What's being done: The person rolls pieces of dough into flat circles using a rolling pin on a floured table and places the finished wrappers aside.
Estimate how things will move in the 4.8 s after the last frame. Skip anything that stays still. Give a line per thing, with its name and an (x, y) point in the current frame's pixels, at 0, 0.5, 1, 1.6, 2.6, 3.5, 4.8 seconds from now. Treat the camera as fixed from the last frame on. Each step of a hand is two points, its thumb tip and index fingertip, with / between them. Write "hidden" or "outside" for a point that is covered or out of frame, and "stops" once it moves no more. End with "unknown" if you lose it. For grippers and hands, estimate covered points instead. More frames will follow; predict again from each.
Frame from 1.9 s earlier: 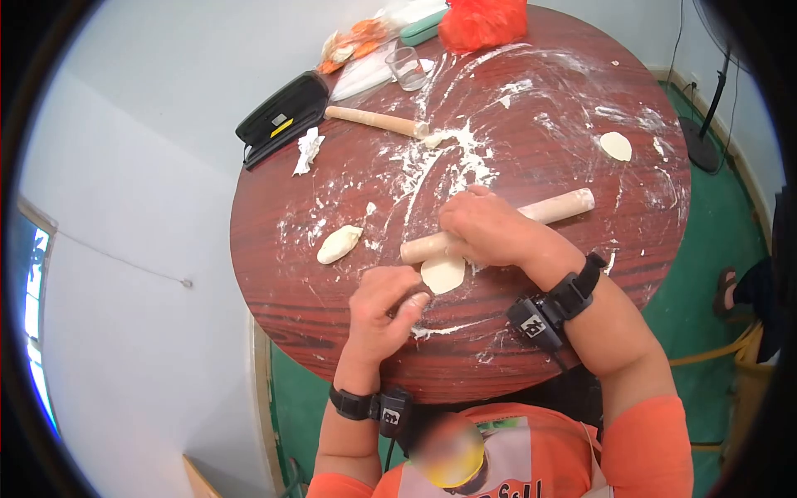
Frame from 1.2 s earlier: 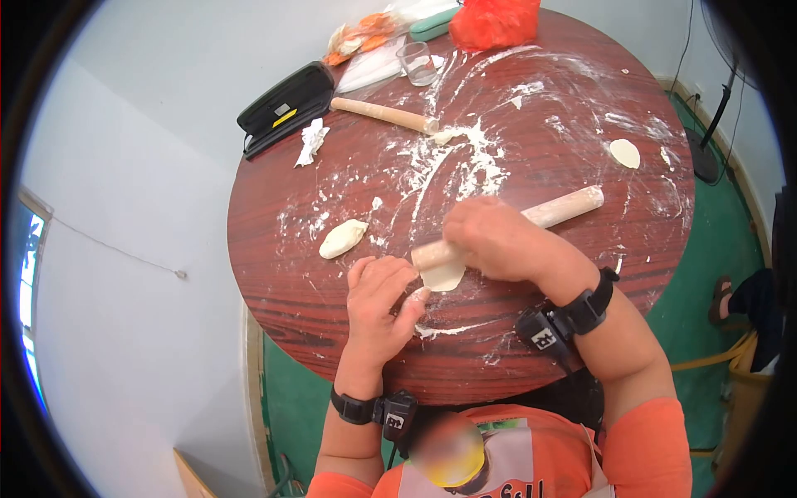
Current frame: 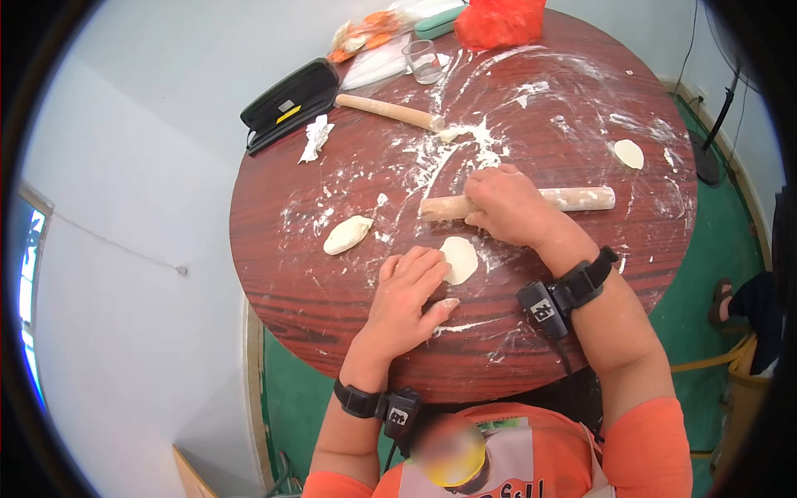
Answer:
thick floured wooden rolling pin: (518, 203) (520, 206) (521, 208) (498, 231) (503, 238) (516, 230) (475, 173)
flat round dough wrapper: (457, 260) (444, 281) (438, 279) (437, 280) (437, 280) (437, 280) (514, 271)
left hand: (449, 301)/(448, 267) (434, 299)/(435, 278) (425, 294)/(428, 277) (392, 280)/(391, 264) (397, 286)/(392, 269) (441, 322)/(439, 304) (424, 313)/(421, 281)
right hand: (474, 220)/(478, 203) (476, 223)/(480, 206) (466, 227)/(469, 210) (421, 259)/(414, 211) (445, 276)/(429, 251) (469, 246)/(478, 231) (526, 331)/(514, 273)

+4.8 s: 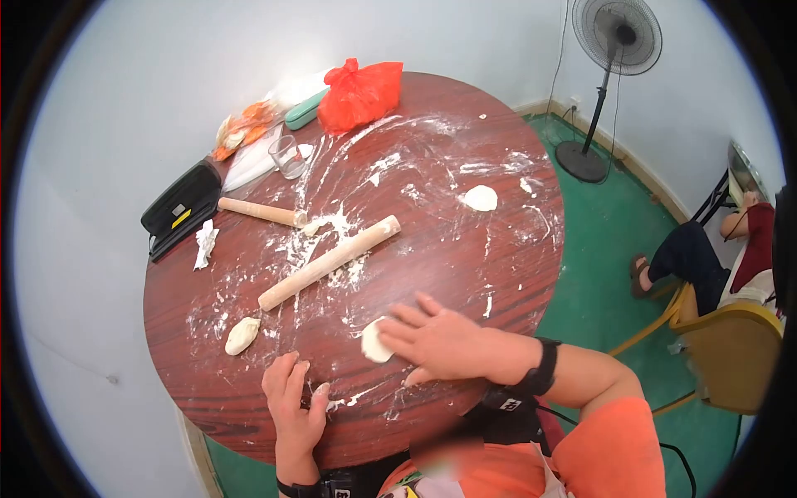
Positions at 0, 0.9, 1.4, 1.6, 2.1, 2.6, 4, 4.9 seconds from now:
flat round dough wrapper: (380, 340) (522, 216) stops
small piece of dough: (311, 228) (311, 228) (311, 228) (311, 228) (305, 223) (319, 251) (333, 291) (338, 286)
left hand: (318, 392)/(305, 366) (327, 386)/(310, 367) (275, 289)/(268, 269) (303, 244)/(302, 230) (298, 226)/(299, 225) (313, 259)/(312, 246) (317, 299)/(303, 284) (326, 291)/(327, 281)
right hand: (413, 386)/(384, 341) (335, 297)/(319, 265) (337, 276)/(327, 267) (335, 275)/(325, 260) (327, 272)/(319, 240) (325, 250)/(317, 239) (333, 289)/(324, 295) (339, 283)/(327, 286)

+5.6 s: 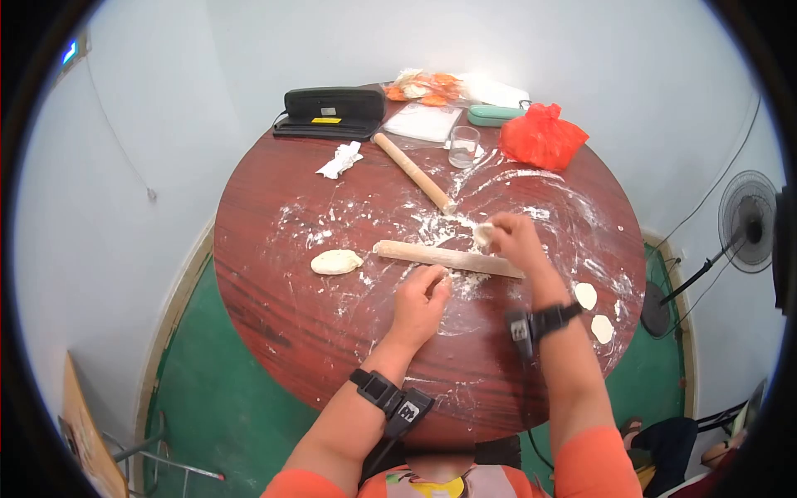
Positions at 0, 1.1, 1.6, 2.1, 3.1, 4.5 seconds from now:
thick floured wooden rolling pin: (451, 259) (451, 259) (451, 259) (452, 257) (487, 305) (484, 304)
small piece of dough: (482, 233) (450, 280) (448, 299) (435, 316) stops
left hand: (445, 284)/(444, 273) (446, 278)/(448, 267) (443, 290)/(445, 283) (431, 312)/(431, 303) (366, 269)/(360, 248) (391, 271)/(391, 262)
right hand: (485, 233)/(482, 231) (460, 274)/(454, 274) (445, 296)/(443, 291) (458, 273)/(464, 255) (443, 309)/(446, 281) (448, 315)/(448, 296)

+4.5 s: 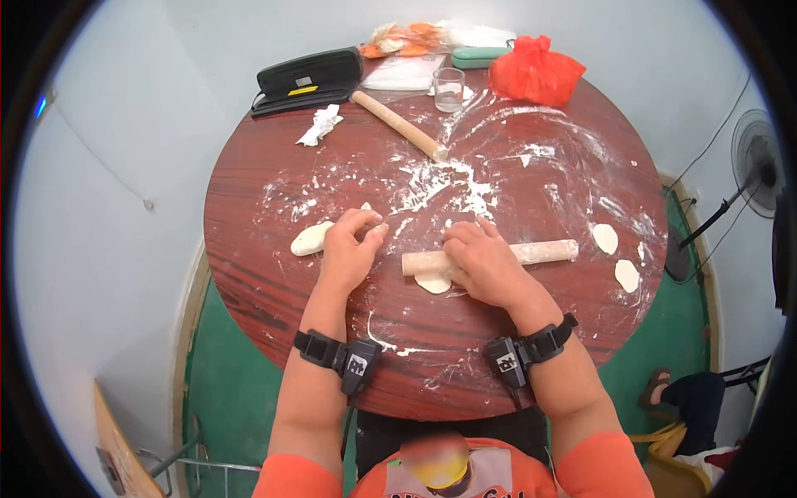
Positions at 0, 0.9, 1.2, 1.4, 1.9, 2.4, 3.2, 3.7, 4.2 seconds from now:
thick floured wooden rolling pin: (492, 256) (518, 242) (522, 243) (522, 244) (516, 257) (511, 264) (509, 266) (520, 239) (521, 242)
small piece of dough: (433, 279) (435, 268) (447, 259) (446, 264) (452, 279) (452, 279) (452, 279) (452, 273) (440, 287)
left hand: (380, 232)/(378, 222) (425, 265)/(425, 258) (433, 266)/(437, 256) (428, 269)/(433, 257) (404, 245)/(409, 233) (398, 238)/(397, 221) (408, 242)/(405, 227) (430, 279)/(443, 272) (432, 292)/(429, 277)
right hand: (450, 273)/(447, 252) (479, 239)/(486, 222) (483, 235)/(490, 217) (480, 239)/(489, 222) (477, 269)/(474, 246) (450, 262)/(454, 213) (461, 283)/(454, 259) (477, 231)/(482, 221) (478, 236)/(483, 227)

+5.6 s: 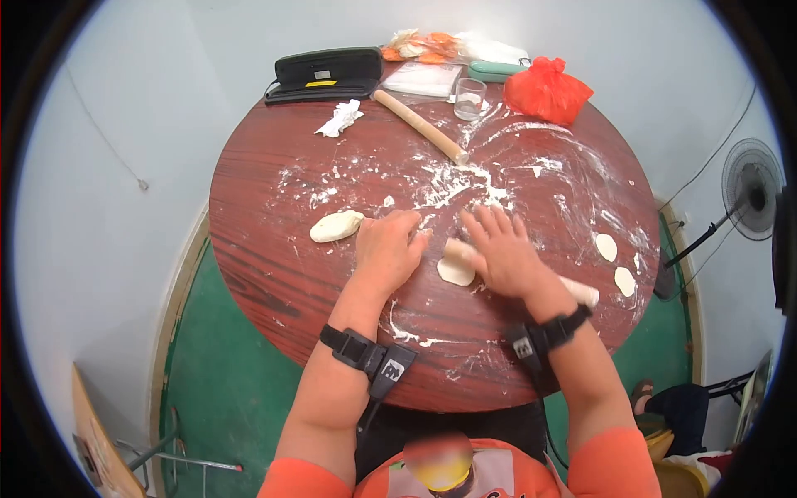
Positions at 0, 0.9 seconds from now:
left hand: (425, 234)/(417, 218) (430, 251)/(424, 236)
right hand: (461, 258)/(467, 214) (498, 270)/(499, 250)

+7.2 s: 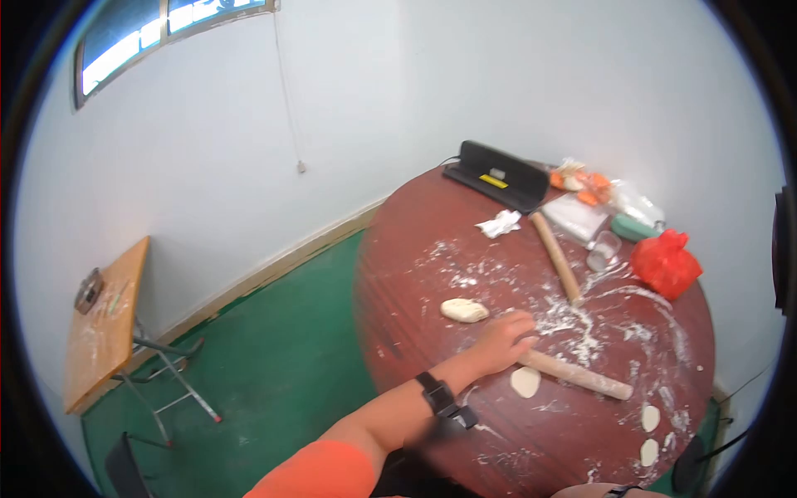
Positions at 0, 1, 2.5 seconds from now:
thick floured wooden rolling pin: (575, 373) (563, 403) (585, 380)

